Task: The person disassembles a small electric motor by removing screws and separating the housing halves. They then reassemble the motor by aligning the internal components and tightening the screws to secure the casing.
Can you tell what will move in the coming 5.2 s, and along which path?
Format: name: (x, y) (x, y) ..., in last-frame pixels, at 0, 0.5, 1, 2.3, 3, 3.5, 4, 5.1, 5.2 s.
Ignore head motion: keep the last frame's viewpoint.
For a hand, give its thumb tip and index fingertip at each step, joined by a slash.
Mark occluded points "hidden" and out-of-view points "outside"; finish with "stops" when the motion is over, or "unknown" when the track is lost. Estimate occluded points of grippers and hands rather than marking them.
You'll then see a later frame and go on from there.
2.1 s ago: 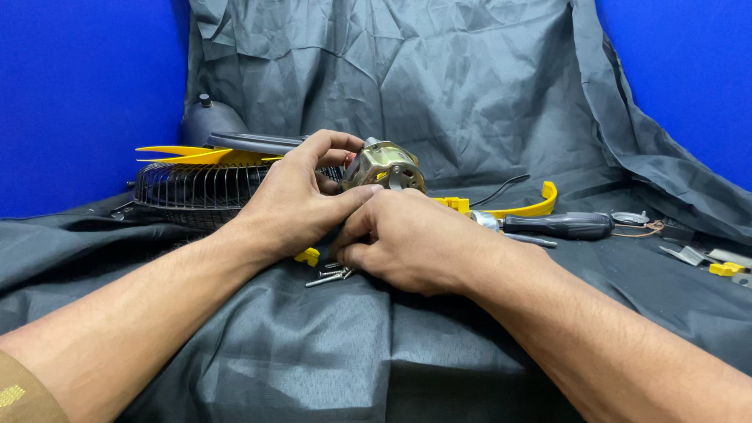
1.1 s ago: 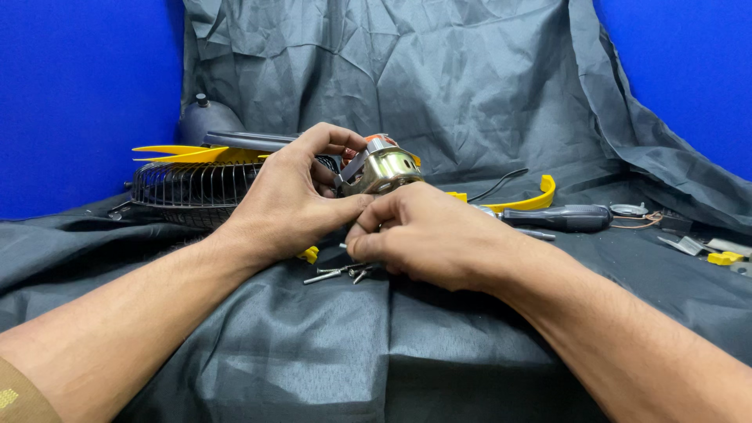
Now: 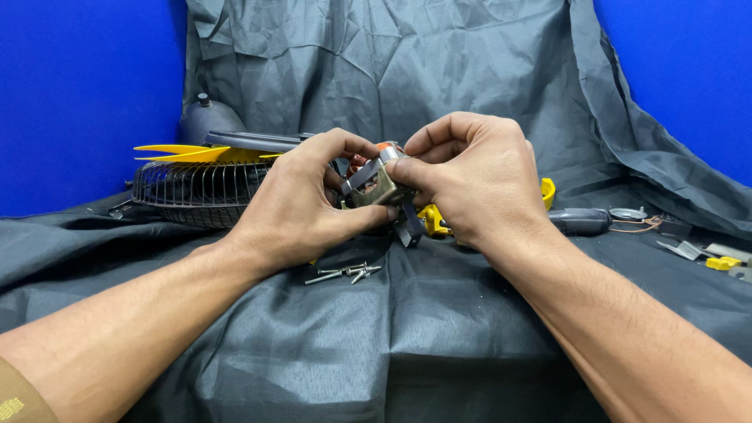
left hand: (387, 218)/(373, 155) (386, 210)/(365, 153) (387, 212)/(370, 155) (376, 214)/(367, 149) (374, 217)/(371, 155) (379, 225)/(366, 165) (382, 227)/(371, 165) (362, 243)/(364, 239) (351, 250)/(362, 246)
right hand: (393, 161)/(409, 157) (379, 159)/(396, 154) (396, 168)/(387, 158) (397, 164)/(407, 128) (390, 173)/(388, 150) (393, 174)/(389, 162) stops

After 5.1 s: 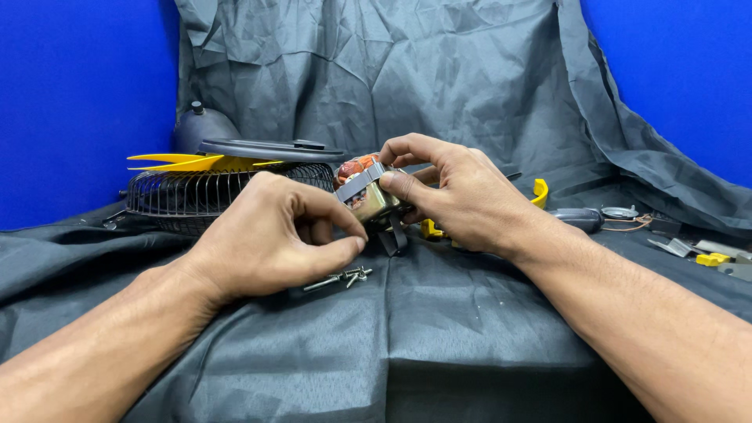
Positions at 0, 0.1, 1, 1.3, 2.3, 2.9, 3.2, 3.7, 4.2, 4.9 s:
brass-cased electric motor: (368, 194) (369, 194) (369, 197) (369, 196) (368, 197) (367, 198) (370, 198) (363, 208) stops
left hand: (355, 247)/(358, 243) (344, 255)/(355, 250) (348, 278)/(368, 271) (347, 279)/(362, 272) (349, 271)/(358, 265) (353, 273)/(355, 263) (357, 213)/(361, 209) (350, 170)/(352, 162) (341, 177)/(330, 121) (341, 178)/(319, 110)
right hand: (384, 180)/(382, 163) (386, 181)/(381, 162) (385, 185)/(380, 165) (386, 186)/(381, 166) (386, 185)/(381, 165) (384, 185)/(381, 163) (383, 187)/(376, 162) (377, 195)/(368, 164) stops

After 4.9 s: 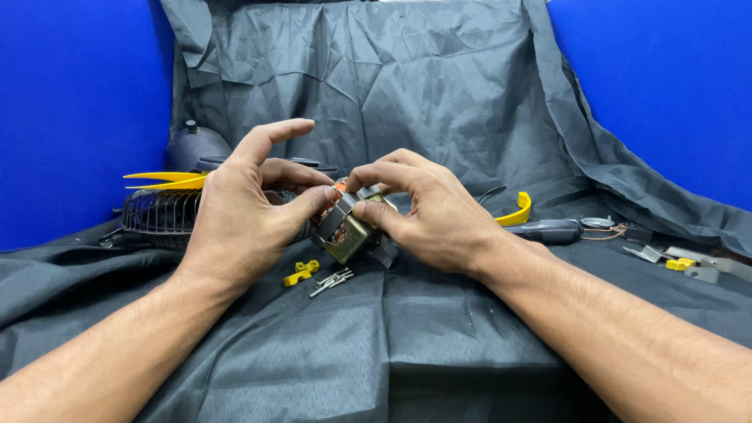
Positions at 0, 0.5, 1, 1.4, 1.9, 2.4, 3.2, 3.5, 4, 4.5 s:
left hand: (328, 195)/(307, 128) (326, 191)/(308, 127) (333, 193)/(304, 130) (334, 195)/(308, 129) (334, 195)/(314, 140) stops

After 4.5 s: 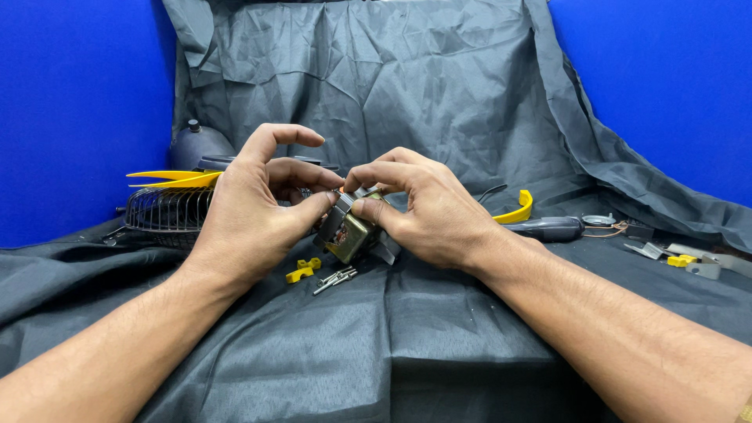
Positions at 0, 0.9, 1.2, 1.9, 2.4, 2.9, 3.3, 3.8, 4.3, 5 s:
left hand: (332, 196)/(318, 142) (327, 179)/(310, 141) (332, 197)/(318, 143) (332, 195)/(320, 149) (326, 188)/(319, 154) (332, 196)/(323, 158) (331, 210)/(329, 169) (328, 187)/(320, 164) (333, 202)/(327, 165) (328, 194)/(326, 188)

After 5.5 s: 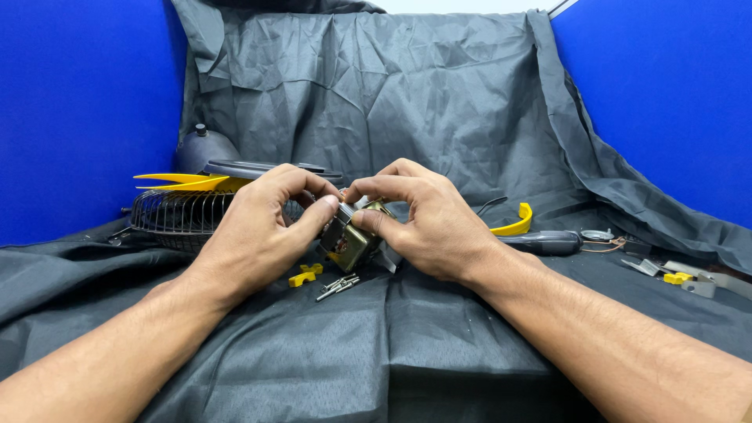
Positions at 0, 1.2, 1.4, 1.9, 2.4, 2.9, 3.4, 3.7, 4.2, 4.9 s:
left hand: (330, 205)/(330, 197) (332, 202)/(331, 196) (336, 205)/(327, 203) (335, 209)/(333, 189) (335, 193)/(327, 217) (347, 194)/(331, 219) (346, 204)/(328, 226) (351, 234)/(340, 237) (332, 212)/(340, 194) (322, 215)/(328, 199)
right hand: (358, 220)/(350, 197) (356, 221)/(350, 195) (357, 221)/(354, 191) (359, 221)/(354, 195) (358, 224)/(354, 196) (357, 222)/(354, 198) (356, 231)/(348, 203) (356, 210)/(355, 193) (353, 212)/(359, 195) (352, 222)/(365, 189)

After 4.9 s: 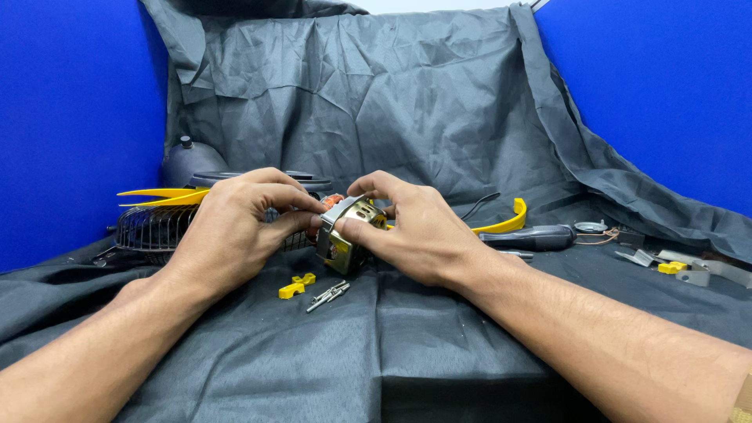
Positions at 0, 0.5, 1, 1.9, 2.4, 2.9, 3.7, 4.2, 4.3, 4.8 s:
black-handled screwdriver: (517, 239) (517, 239) (517, 239) (493, 214) (484, 205) (446, 228) (434, 252) (430, 248) stops
left hand: (314, 220)/(319, 204) (312, 230)/(318, 211) (315, 230)/(316, 218) (326, 212)/(333, 206) (317, 221)/(329, 211) (315, 219)/(325, 213) (323, 228)/(329, 215) (325, 224)/(325, 218) stops
right hand: (344, 226)/(356, 192) (343, 228)/(350, 202) (348, 228)/(354, 189) (487, 250)/(480, 237) (480, 207)/(477, 197) (453, 242)/(437, 214) (436, 269)/(427, 240) (436, 269)/(431, 235) (436, 266)/(429, 237) (439, 265)/(432, 228)

